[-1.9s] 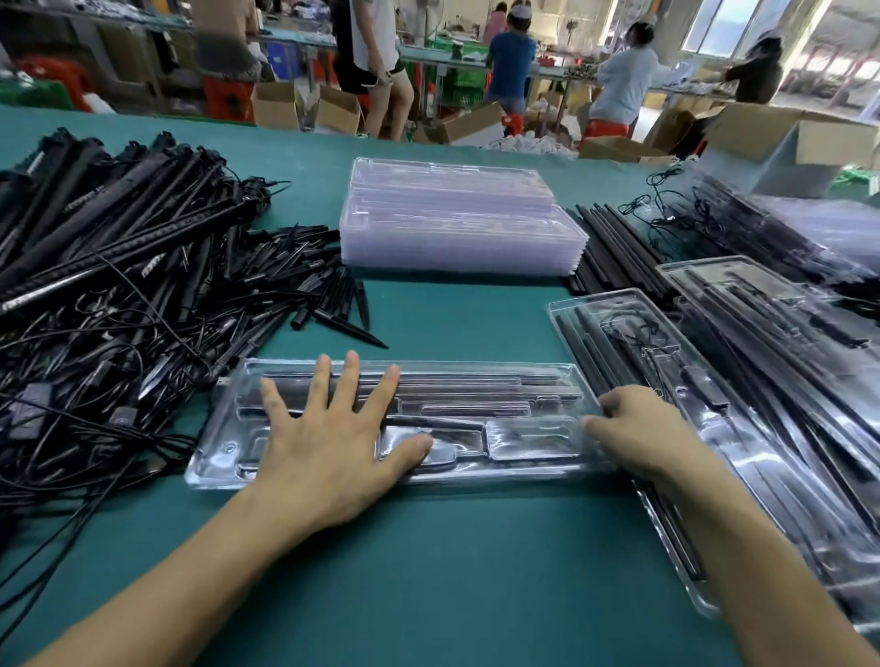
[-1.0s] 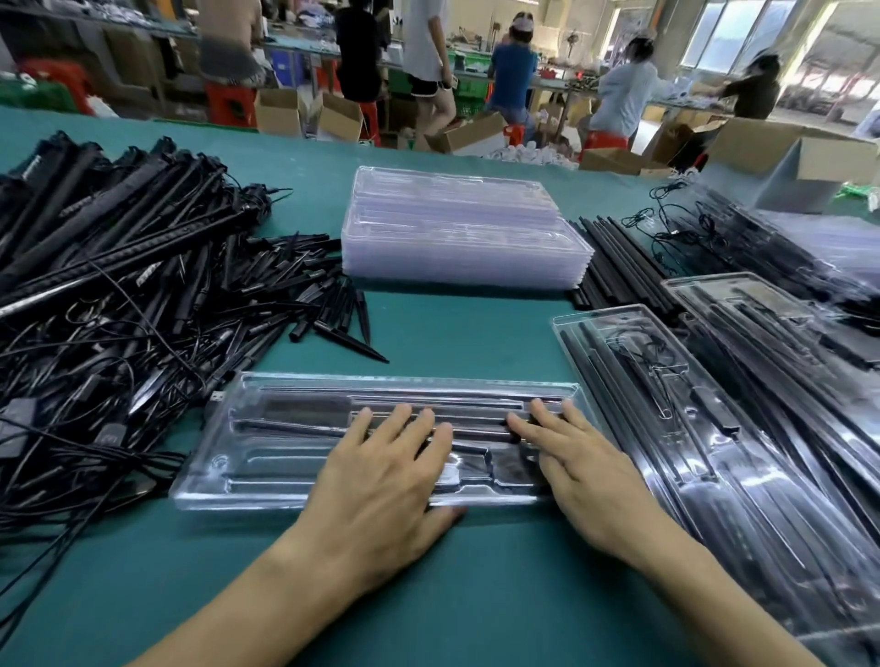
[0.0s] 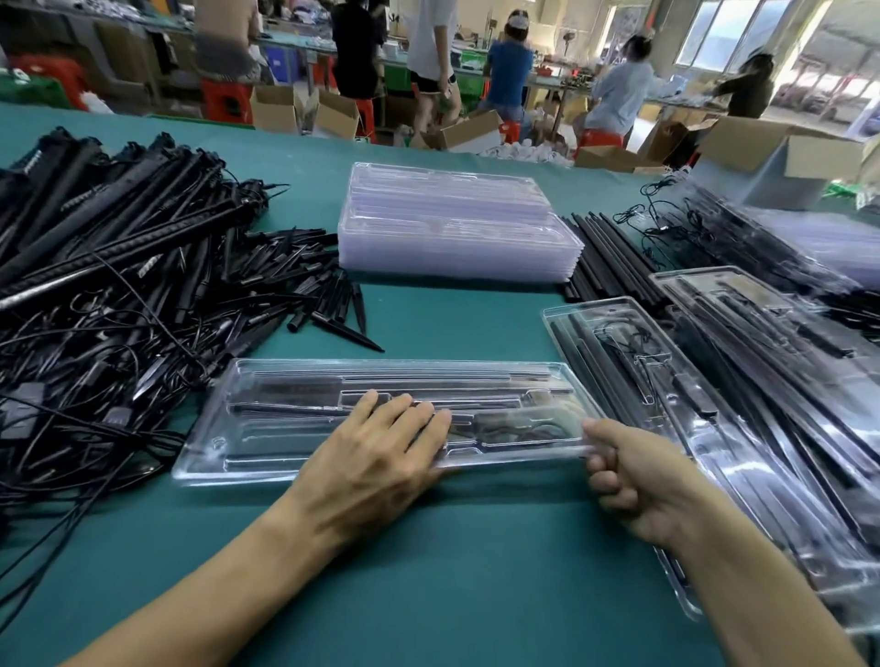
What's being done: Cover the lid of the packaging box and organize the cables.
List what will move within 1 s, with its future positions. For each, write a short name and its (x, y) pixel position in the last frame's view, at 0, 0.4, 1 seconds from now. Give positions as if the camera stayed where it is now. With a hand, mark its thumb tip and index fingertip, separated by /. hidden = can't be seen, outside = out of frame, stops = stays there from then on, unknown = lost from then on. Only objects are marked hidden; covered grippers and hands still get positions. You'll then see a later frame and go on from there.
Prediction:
left hand: (442, 445)/(438, 411) (418, 438)/(407, 435) (410, 446)/(407, 444)

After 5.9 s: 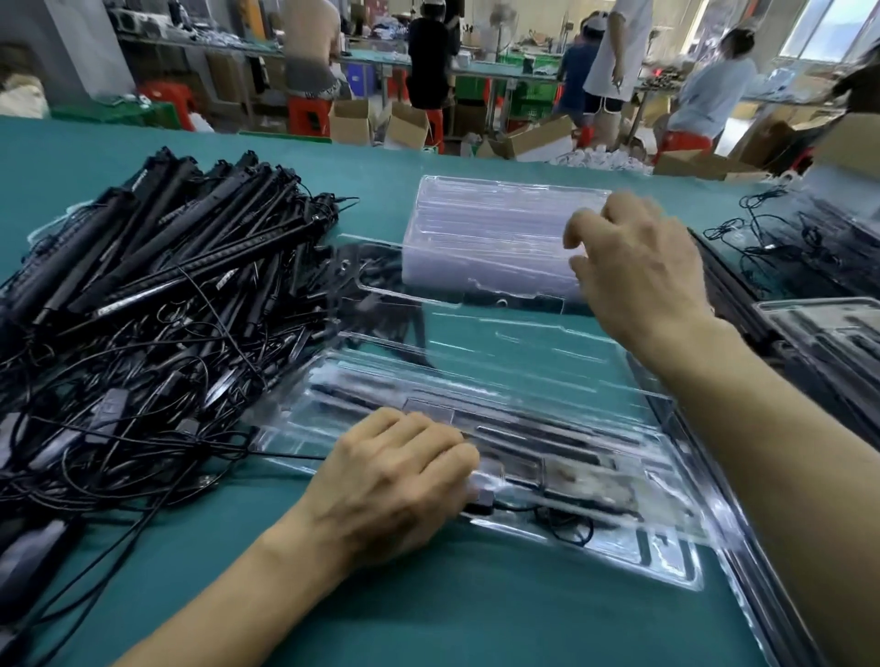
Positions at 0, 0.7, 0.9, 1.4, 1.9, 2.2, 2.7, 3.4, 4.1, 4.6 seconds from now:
clear plastic clamshell package: (488, 419) (476, 405) (475, 405) (478, 406) (482, 404) (478, 409) (462, 390) (484, 383) (489, 371) (497, 369)
black light bars with cable: (488, 447) (470, 432) (472, 431) (473, 429) (484, 429) (485, 429) (470, 414) (479, 398) (490, 390) (499, 392)
left hand: (478, 467)/(460, 458) (480, 476)/(469, 444) (482, 465)/(469, 436) (477, 482)/(456, 454) (334, 346)/(339, 347) (344, 361)/(310, 367) (341, 328)/(316, 348) (323, 321)/(324, 324) (329, 431)/(326, 439) (362, 416)/(331, 382)
right hand: (586, 248)/(581, 237) (473, 405)/(469, 387) (469, 413)/(489, 385) (456, 409)/(493, 402) (448, 399)/(494, 400) (452, 402)/(495, 403) (455, 380)/(468, 378) (372, 460)/(335, 411) (372, 424)/(358, 379) (375, 409)/(370, 386)

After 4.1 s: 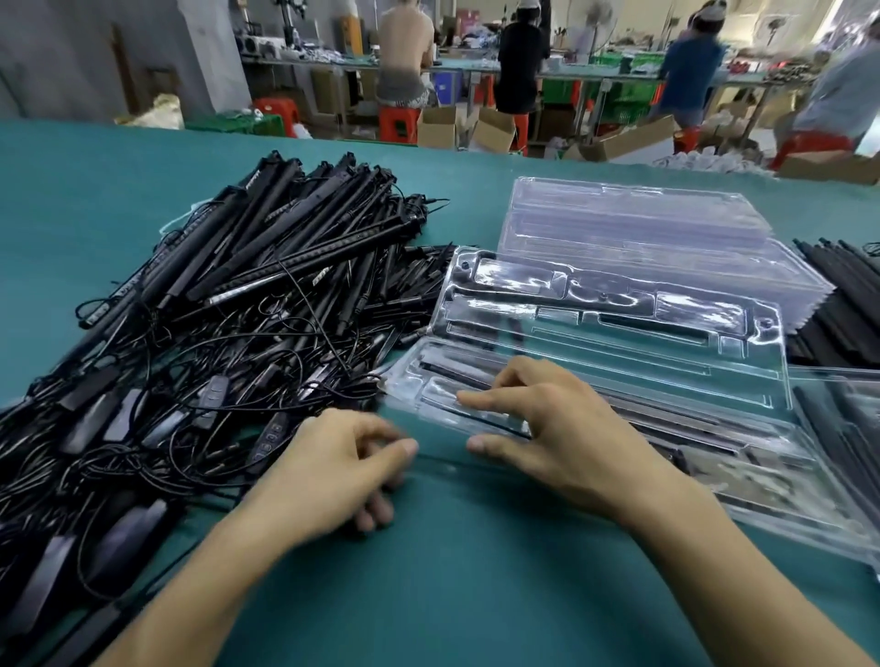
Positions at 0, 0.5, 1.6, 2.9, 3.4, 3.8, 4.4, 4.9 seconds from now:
left hand: (416, 442)/(412, 450) (454, 431)/(420, 389) (445, 421)/(405, 370) (462, 417)/(408, 364) (498, 426)/(433, 363) (482, 409)/(410, 355) (496, 426)/(434, 391) (496, 419)/(434, 386)
right hand: (465, 441)/(451, 390) (471, 426)/(463, 398) (464, 441)/(449, 418) (482, 417)/(502, 429) (494, 418)/(496, 428) (508, 419)/(515, 429) (503, 421)/(505, 430) (524, 415)/(514, 425)

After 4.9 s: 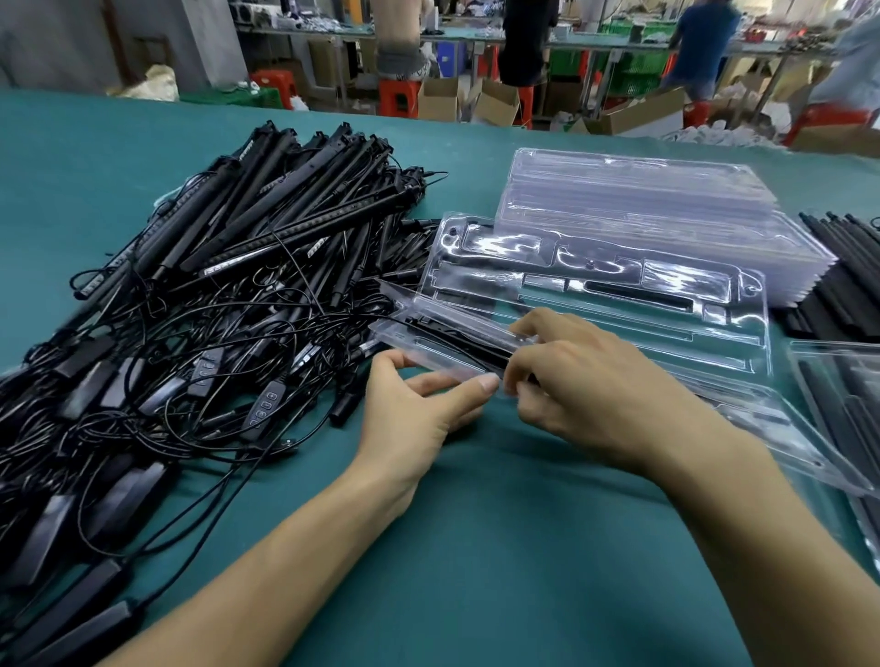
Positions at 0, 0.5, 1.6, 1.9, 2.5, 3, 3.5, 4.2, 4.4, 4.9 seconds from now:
clear plastic clamshell package: (597, 348) (594, 345) (586, 358) (588, 352) (587, 353) (586, 356) (577, 346) (571, 352) stops
black light bars with cable: (591, 377) (592, 375) (579, 385) (582, 379) (579, 377) (578, 380) (570, 370) (561, 387) stops
left hand: (490, 387)/(428, 356) (496, 388)/(421, 327) (464, 417)/(417, 337) (474, 409)/(418, 334) (475, 404)/(422, 330) (474, 409)/(427, 348) (474, 385)/(399, 329) (485, 393)/(397, 318) (479, 393)/(403, 321) (480, 389)/(395, 319)
right hand: (517, 383)/(508, 394) (502, 380)/(505, 394) (556, 358)/(556, 338) (531, 357)/(525, 347) (486, 397)/(480, 406) (484, 398)/(474, 405) (502, 399)/(496, 397) (500, 396)/(480, 394) (500, 396)/(481, 391) (515, 406)/(496, 390)

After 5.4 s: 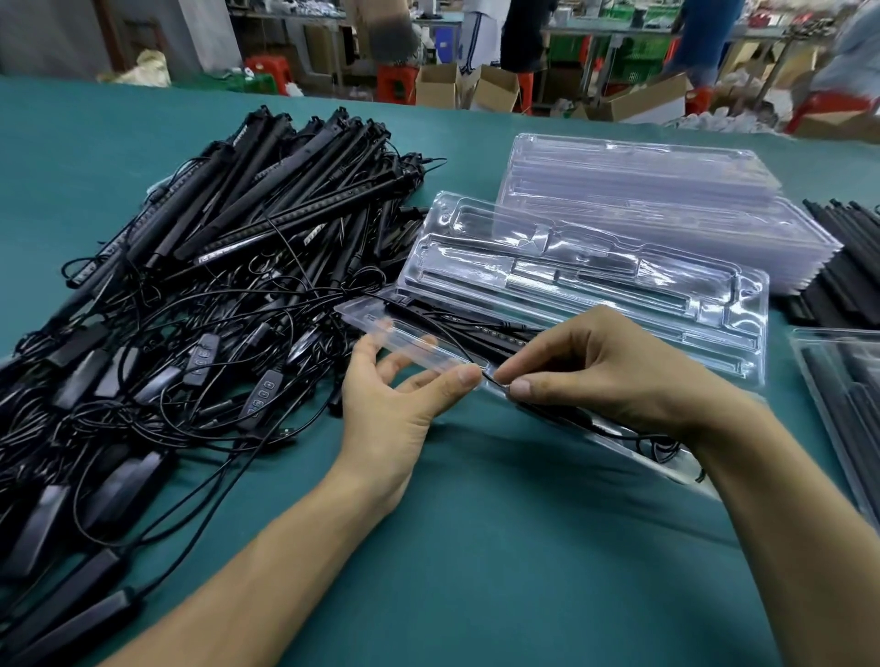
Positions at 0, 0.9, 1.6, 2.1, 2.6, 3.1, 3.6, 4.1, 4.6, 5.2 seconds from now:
clear plastic clamshell package: (575, 338) (607, 360) (601, 361) (596, 360) stops
black light bars with cable: (564, 371) (614, 381) (612, 390) stops
left hand: (481, 376)/(403, 316) (386, 333)/(394, 312) (386, 339)/(392, 318) (391, 337)/(392, 309) (386, 333)/(392, 308) (396, 344)/(392, 318) (395, 341)/(392, 313) (395, 342)/(391, 314) (394, 344)/(391, 313) (393, 350)/(387, 328)
right hand: (514, 389)/(496, 377) (417, 326)/(435, 357) (418, 336)/(418, 364) (414, 335)/(418, 357) (411, 333)/(410, 354) (404, 338)/(407, 359) (404, 336)/(403, 357) (407, 337)/(406, 357) (410, 337)/(408, 358) (396, 348)/(399, 370)

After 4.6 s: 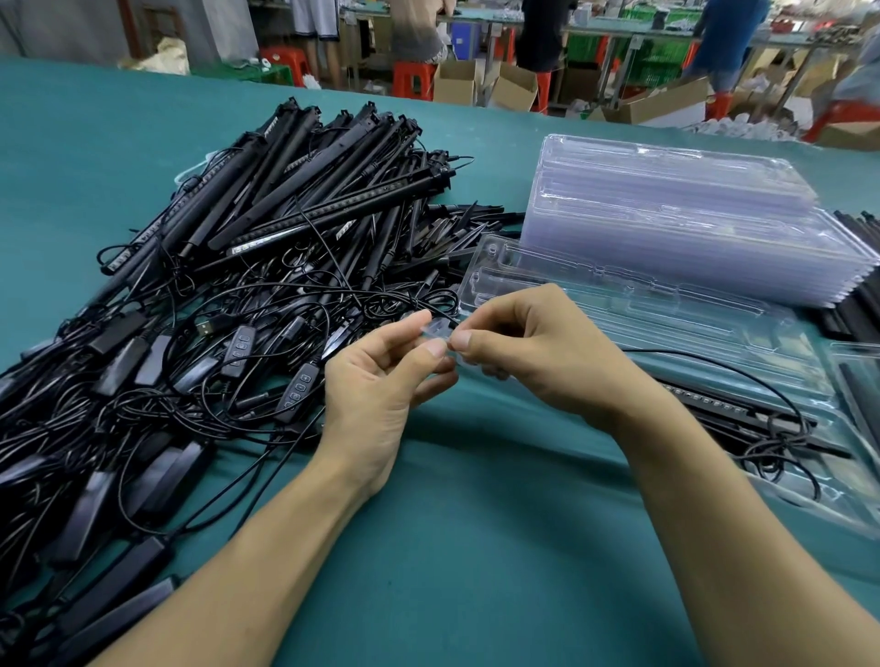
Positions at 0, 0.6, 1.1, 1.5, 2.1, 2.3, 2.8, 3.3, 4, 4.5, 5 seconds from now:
left hand: (441, 345)/(433, 313) (432, 350)/(428, 328) (428, 348)/(428, 327) (430, 345)/(429, 322) (435, 342)/(428, 318) (435, 343)/(428, 317) (435, 345)/(428, 316) (433, 349)/(428, 323) (414, 357)/(426, 347) (431, 356)/(429, 338) (421, 370)/(434, 349)
right hand: (455, 339)/(453, 359) (441, 349)/(443, 370) (443, 348)/(444, 371) (448, 340)/(446, 361) (451, 337)/(448, 359) (451, 339)/(449, 361) (453, 338)/(450, 360) (451, 340)/(449, 366) (435, 359)/(441, 380) (436, 355)/(441, 375) (436, 369)/(437, 384)

